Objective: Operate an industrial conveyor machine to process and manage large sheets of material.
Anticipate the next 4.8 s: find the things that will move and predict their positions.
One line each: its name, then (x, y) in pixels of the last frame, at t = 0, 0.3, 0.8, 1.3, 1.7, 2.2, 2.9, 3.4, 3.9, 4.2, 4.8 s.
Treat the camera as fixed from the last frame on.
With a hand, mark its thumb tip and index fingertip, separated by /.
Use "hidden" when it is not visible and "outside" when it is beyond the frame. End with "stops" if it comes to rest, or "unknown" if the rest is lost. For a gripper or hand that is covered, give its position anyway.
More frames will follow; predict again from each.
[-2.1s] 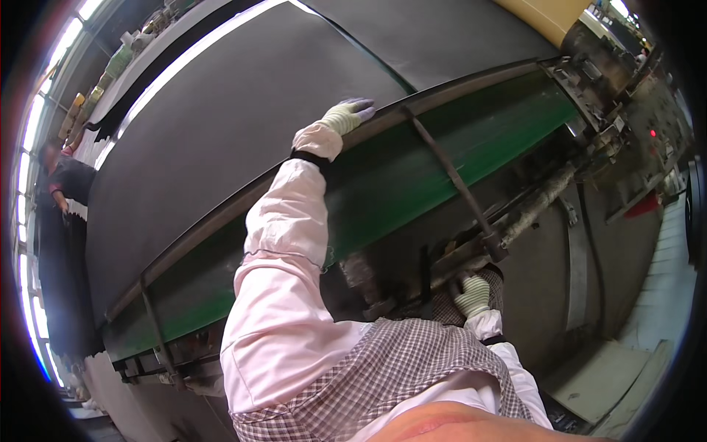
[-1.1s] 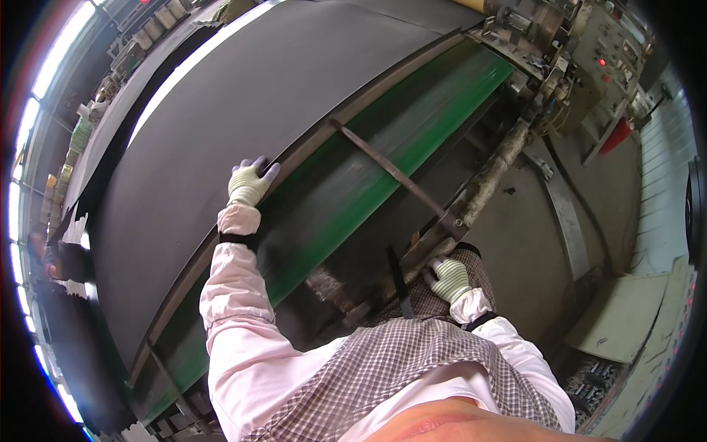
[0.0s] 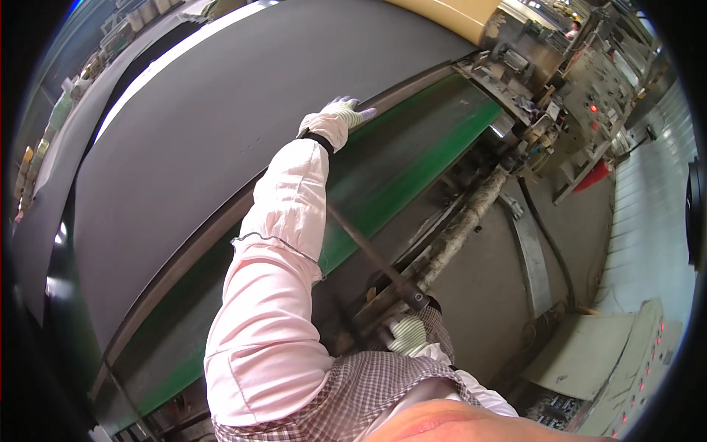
large dark gray sheet: (237, 122) (197, 147) (166, 192) (223, 150) (223, 150) (223, 150) (223, 150) hidden hidden hidden hidden
large dark gray sheet: (50, 199) (50, 199) (50, 199) (76, 341) (90, 314) (124, 225) (142, 268) (173, 173) (207, 138) (177, 168) (107, 274)
left hand: (373, 114)/(357, 102) (273, 171)/(270, 153) (181, 228)/(177, 221) (170, 237)/(163, 234) (236, 189)/(224, 186) (155, 233)/(144, 227) (218, 208)/(204, 201) (303, 148)/(281, 151) (373, 118)/(350, 106) (289, 156)/(277, 143) (183, 221)/(176, 221)
right hand: (383, 329)/(389, 323) (384, 323)/(389, 319) (387, 316)/(392, 310) (387, 319)/(391, 313) (384, 322)/(389, 315) (383, 322)/(389, 316) (381, 323)/(388, 317) (381, 326)/(388, 321) (383, 328)/(388, 321) (386, 322)/(392, 316) (386, 313)/(393, 308)

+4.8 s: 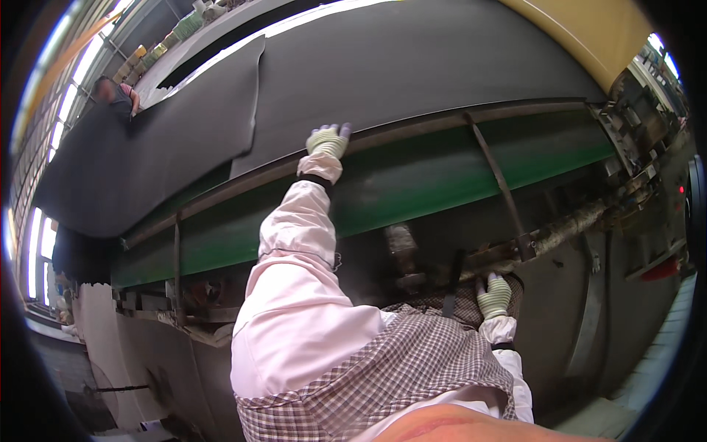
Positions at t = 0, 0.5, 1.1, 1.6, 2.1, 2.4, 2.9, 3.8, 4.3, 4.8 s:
large dark gray sheet: (409, 61) (516, 58) (516, 58) (516, 58) (516, 58) (516, 58) (516, 58) hidden hidden hidden
large dark gray sheet: (155, 144) (209, 135) (279, 103) (294, 98) (335, 82) (375, 79) (396, 71) (396, 81) (408, 69) (438, 71)
large dark gray sheet: hidden hidden hidden hidden hidden hidden (222, 46) (222, 46) (222, 46) (212, 141)
left hand: (346, 126)/(334, 126) (306, 138)/(288, 130) (408, 109)/(397, 102) (341, 119)/(327, 108) (316, 141)/(306, 140) (371, 133)/(355, 126) (455, 118)/(433, 111) (467, 115)/(458, 105) (333, 130)/(324, 125) (314, 132)/(289, 125)

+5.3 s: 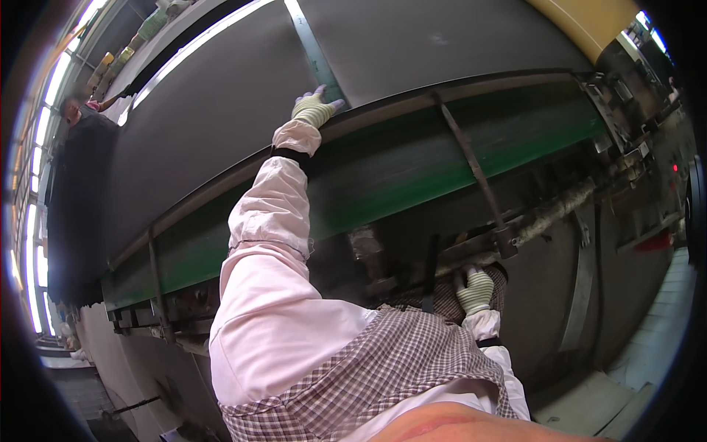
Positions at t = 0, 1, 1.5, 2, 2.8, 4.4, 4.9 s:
large dark gray sheet: (199, 133) (292, 67) (333, 56) (369, 47) (362, 53) hidden hidden
large dark gray sheet: hidden hidden hidden (180, 37) (180, 37) (367, 22) (412, 23)
left hand: (343, 103)/(321, 87) (262, 138)/(257, 134) (350, 116)/(336, 104) (443, 93)/(424, 84) (456, 89)/(446, 77) (356, 83)/(350, 75) (297, 101)/(289, 92)
right hand: (458, 274)/(464, 271) (455, 273)/(462, 269) (454, 272)/(461, 270) (453, 277)/(459, 274) (455, 277)/(461, 275) (444, 263)/(452, 257) (449, 262)/(456, 256)

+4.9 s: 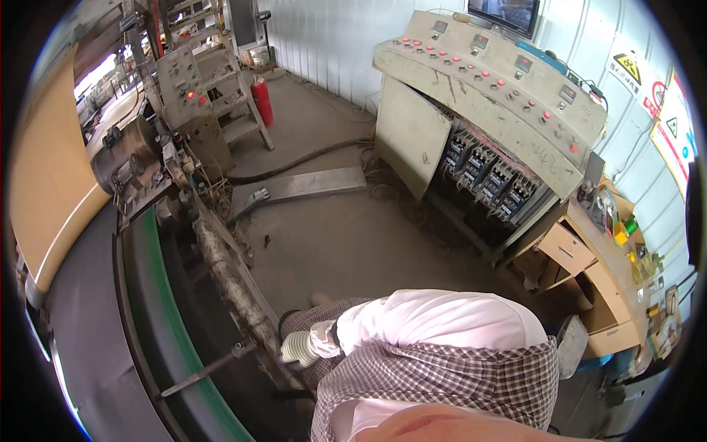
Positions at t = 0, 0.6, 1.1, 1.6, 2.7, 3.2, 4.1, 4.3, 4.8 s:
large dark gray sheet: (105, 392) (128, 438) outside (129, 431) (143, 438) (91, 334) stops
left hand: outside outside (176, 434)/outside (139, 355)/(139, 369) outside outside (170, 430)/(165, 431) outside outside
right hand: (294, 367)/(288, 360) (296, 370)/(291, 364) (300, 364)/(297, 356) (306, 364)/(301, 357) (298, 358)/(295, 350) (300, 354)/(295, 348) (301, 360)/(295, 353) (300, 359)/(297, 352) (298, 367)/(294, 359)

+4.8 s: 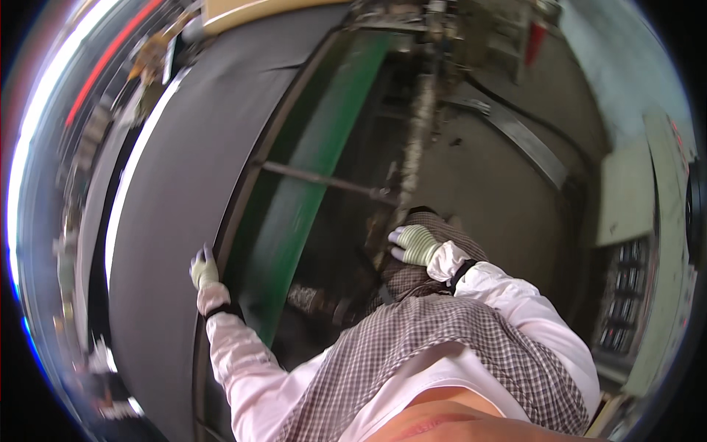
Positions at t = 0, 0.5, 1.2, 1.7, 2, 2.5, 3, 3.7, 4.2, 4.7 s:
large dark gray sheet: (166, 227) (203, 144) (244, 74) (266, 46) (272, 35) (269, 43) (270, 42) (277, 31) stops
large dark gray sheet: hidden hidden hidden hidden hidden hidden (155, 135) (148, 187) (164, 161) (207, 99)
left hand: (207, 245)/(202, 249) (227, 187)/(223, 197) (265, 123)/(252, 131) (272, 117)/(250, 132) (281, 104)/(256, 118) (275, 112)/(251, 125) (271, 109)/(249, 119) (240, 207)/(231, 218) (224, 247)/(216, 259) (263, 168)/(246, 175)
right hand: (391, 250)/(395, 241) (453, 214)/(455, 210) (479, 78)/(483, 77) outside outside outside outside (487, 75)/(494, 73) (478, 104)/(485, 102) (483, 136)/(491, 134)

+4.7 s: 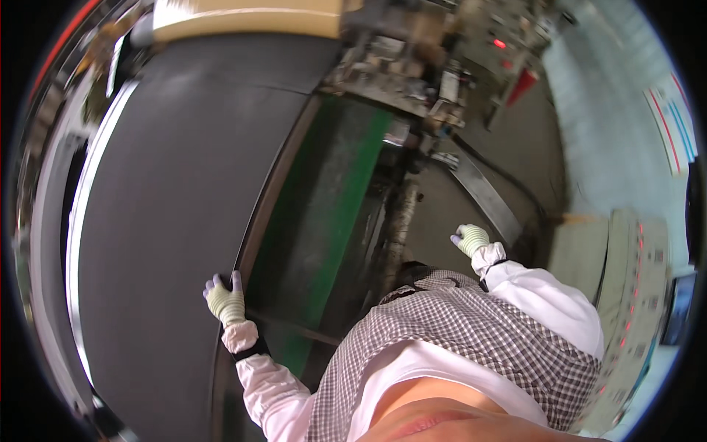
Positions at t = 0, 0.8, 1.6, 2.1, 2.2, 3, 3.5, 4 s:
large dark gray sheet: (166, 227) (181, 226) (174, 262) (184, 235) (192, 231) stops
large dark gray sheet: hidden hidden (156, 418) (156, 418) (156, 418) (165, 403) (156, 345) (161, 340)
left hand: (236, 274)/(218, 277) (262, 185)/(249, 181) (210, 301)/(195, 306) (206, 317)/(181, 314) (193, 337)/(170, 337) (205, 307)/(200, 298) (190, 365)/(182, 363) (213, 310)/(199, 304)
right hand: (452, 238)/(459, 234) (449, 286)/(454, 282) (437, 314)/(438, 308) (423, 336)/(423, 328) (419, 336)/(420, 328) (365, 353)/(363, 346) stops

